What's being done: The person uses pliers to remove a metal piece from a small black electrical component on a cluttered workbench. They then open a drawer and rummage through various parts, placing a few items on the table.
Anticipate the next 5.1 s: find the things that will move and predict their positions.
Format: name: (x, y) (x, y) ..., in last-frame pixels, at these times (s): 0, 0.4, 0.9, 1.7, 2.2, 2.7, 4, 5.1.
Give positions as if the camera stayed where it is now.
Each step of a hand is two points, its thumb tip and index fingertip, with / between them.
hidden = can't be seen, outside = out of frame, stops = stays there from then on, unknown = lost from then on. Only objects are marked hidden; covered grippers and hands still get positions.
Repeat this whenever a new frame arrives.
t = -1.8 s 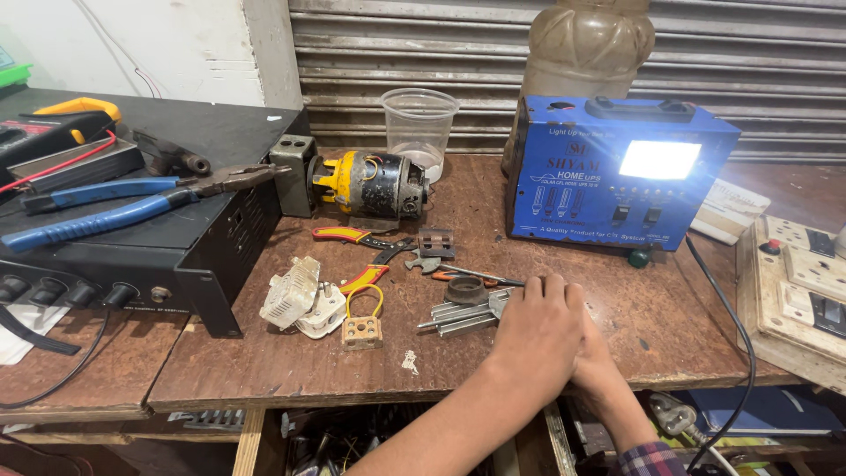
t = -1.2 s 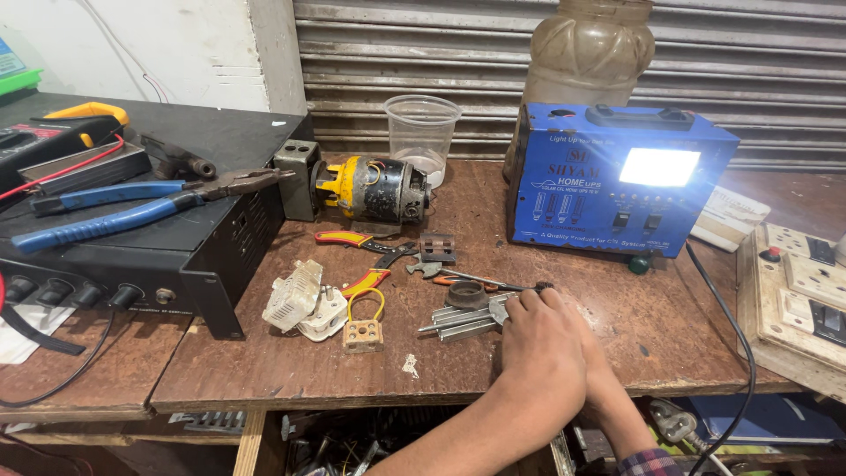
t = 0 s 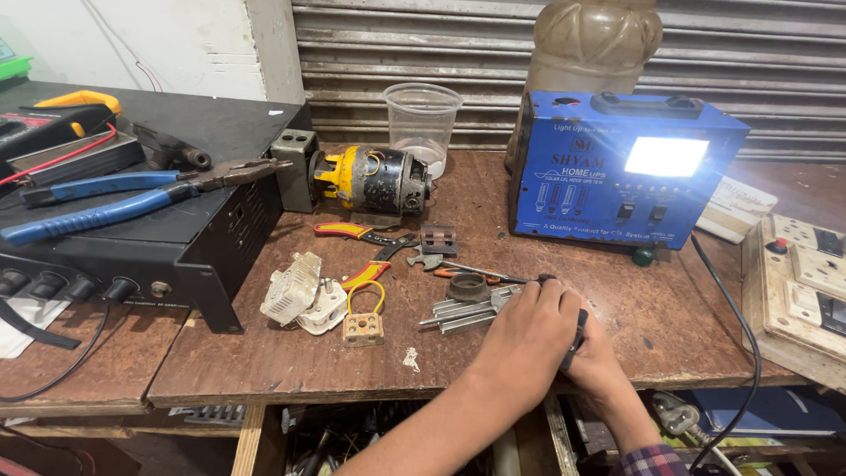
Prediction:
small black electrical contactor with copper coil: (574, 336) hidden hidden (558, 336) (542, 338) (549, 340) (548, 338) (585, 316)
left hand: (549, 342)/(567, 304) (569, 329)/(559, 303) (561, 330)/(561, 302) (524, 322)/(519, 301) (364, 283)/(364, 263) (352, 272)/(351, 261) (465, 310)/(460, 289) (534, 344)/(536, 295)
right hand: (539, 344)/(552, 302) (541, 338)/(551, 302) (540, 344)/(551, 305) (530, 347)/(541, 313) (524, 351)/(536, 319) (528, 353)/(542, 319) (530, 353)/(540, 318) (577, 325)/(601, 292)

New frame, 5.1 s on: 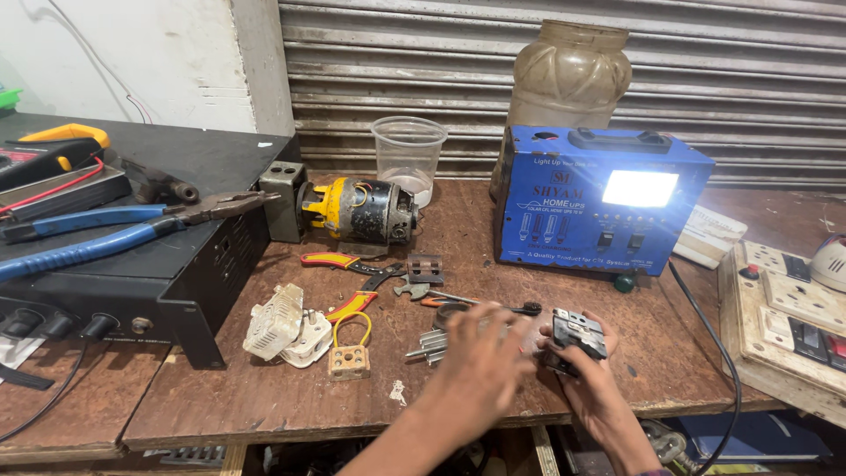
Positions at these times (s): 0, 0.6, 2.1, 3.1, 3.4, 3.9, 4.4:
small black electrical contactor with copper coil: (574, 341) (560, 340) (564, 346) (564, 345) (562, 346) (569, 340) (541, 353)
metal screwdriver with flat multi-spanner head: (426, 352) (426, 352) (426, 352) (426, 352) (426, 352) (426, 352) (474, 337)
left hand: (524, 371)/(524, 321) (549, 373)/(533, 317) (552, 379)/(536, 320) (551, 377)/(537, 323) (550, 378)/(531, 320) (495, 373)/(497, 336) (473, 379)/(481, 331)
right hand: (566, 350)/(588, 316) (589, 336)/(566, 324) (588, 338)/(569, 330) (590, 339)/(575, 331) (587, 339)/(567, 329) (575, 345)/(601, 314) (531, 386)/(546, 326)

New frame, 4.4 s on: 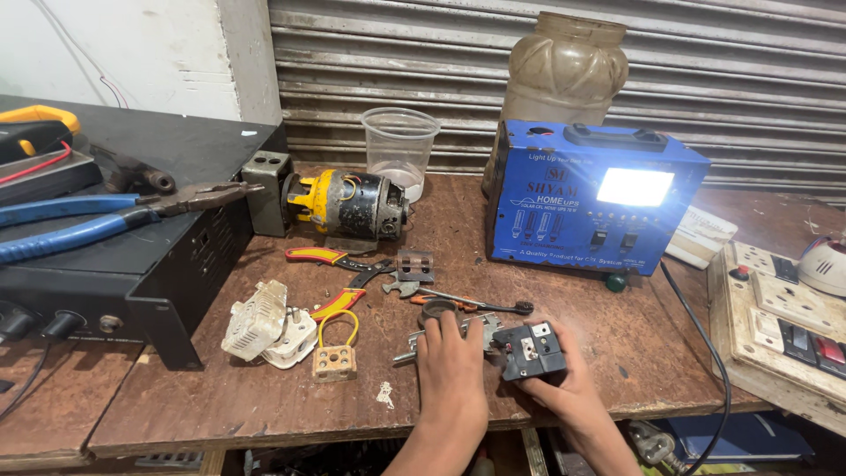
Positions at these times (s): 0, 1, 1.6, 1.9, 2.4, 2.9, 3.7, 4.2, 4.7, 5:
small black electrical contactor with copper coil: (530, 350) (521, 362) (527, 364) (531, 360) (535, 354) (547, 360) hidden hidden (551, 356) (548, 355)
metal screwdriver with flat multi-spanner head: (465, 338) (464, 340) (485, 291) (494, 306) (494, 310) (536, 317) (556, 298) (561, 289) (545, 275) (531, 266)
left hand: (462, 376)/(470, 328) (442, 362)/(450, 334) (494, 304)/(496, 300) (516, 320)/(506, 314) (517, 321)/(514, 314) (544, 325)/(540, 311) (556, 314)/(554, 301) (562, 311)/(555, 317) (541, 293)/(559, 207) (560, 275)/(569, 231)
right hand: (520, 383)/(536, 324) (512, 387)/(522, 332) (511, 391)/(524, 335) (514, 388)/(525, 332) (518, 384)/(530, 329) (519, 383)/(536, 317) (514, 368)/(536, 326) (509, 350)/(529, 314) (507, 363)/(534, 310) (507, 367)/(530, 312)

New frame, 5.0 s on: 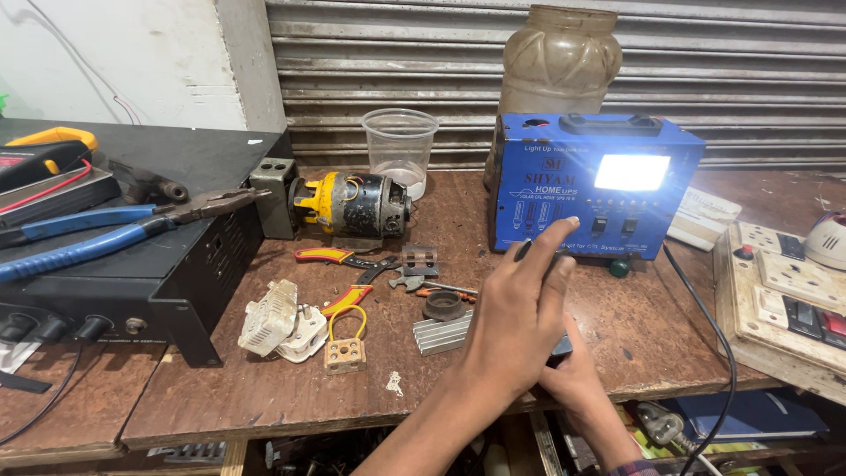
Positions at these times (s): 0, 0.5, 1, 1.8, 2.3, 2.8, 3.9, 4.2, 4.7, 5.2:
small black electrical contactor with copper coil: (559, 345) (556, 337) (577, 353) (577, 352) (577, 351) (573, 345) (578, 344) (576, 350) stops
metal screwdriver with flat multi-spanner head: (533, 255) (552, 249) (598, 232) (589, 244) (583, 252) (563, 265) (575, 266) (576, 267) (589, 270) (551, 275)
left hand: (565, 264)/(570, 219) (563, 262)/(553, 235) (587, 256)/(577, 245) (573, 254)/(564, 224) (588, 271)/(564, 203) (573, 284)/(568, 281) (568, 303)/(587, 281) (583, 297)/(565, 302) (568, 304)/(575, 288) (569, 304)/(566, 294)
right hand: (518, 358)/(539, 303) (526, 360)/(543, 310) (529, 356)/(550, 315) (531, 353)/(560, 308) (527, 351)/(550, 307) (533, 360)/(555, 305) (533, 356)/(552, 307) (529, 358)/(552, 307) (531, 345)/(550, 304) (530, 355)/(545, 313)

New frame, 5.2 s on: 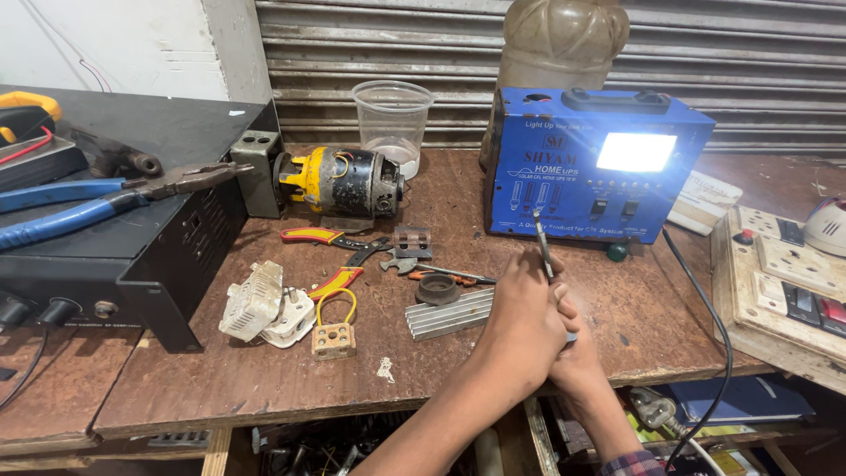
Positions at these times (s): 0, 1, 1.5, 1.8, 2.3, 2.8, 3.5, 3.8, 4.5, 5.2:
small black electrical contactor with copper coil: (568, 336) (564, 330) (562, 325) (560, 330) (562, 332) (547, 328) (534, 322) (534, 321) (532, 320) (549, 336)
metal screwdriver with flat multi-spanner head: (546, 258) (555, 259) (539, 256) (564, 262) (557, 270) (526, 267) (490, 266) (463, 285) (459, 288) (441, 304)
left hand: (563, 288)/(560, 277) (572, 281)/(554, 289) (561, 278)/(558, 270) (581, 288)/(562, 284) (558, 299)/(565, 288) (565, 285)/(535, 293) (476, 284)/(466, 288) (445, 302)/(441, 283) (440, 313)/(447, 281) (516, 334)/(534, 305)

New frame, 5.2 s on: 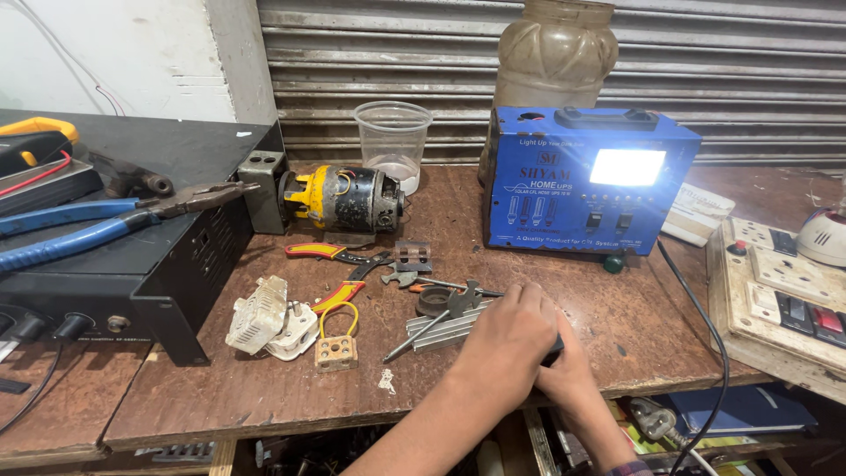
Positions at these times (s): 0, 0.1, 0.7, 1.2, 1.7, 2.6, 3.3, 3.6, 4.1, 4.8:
small black electrical contactor with copper coil: (551, 349) (553, 352) (553, 345) (531, 333) (531, 326) (539, 331) (522, 335) (527, 338) (533, 338) (540, 332)
left hand: (517, 347)/(535, 317) (525, 349)/(536, 318) (537, 332)/(526, 315) (393, 293)/(394, 276) (336, 303)/(330, 304) (509, 351)/(523, 301) (492, 341)/(509, 302) (494, 341)/(513, 303) (502, 349)/(519, 303) (509, 345)/(523, 304)
right hand: (513, 357)/(535, 303) (516, 354)/(536, 308) (516, 362)/(536, 308) (513, 353)/(529, 314) (515, 341)/(534, 301) (513, 344)/(536, 301) (502, 358)/(528, 305) (510, 368)/(531, 317) (528, 360)/(544, 324) (552, 338)/(554, 310)

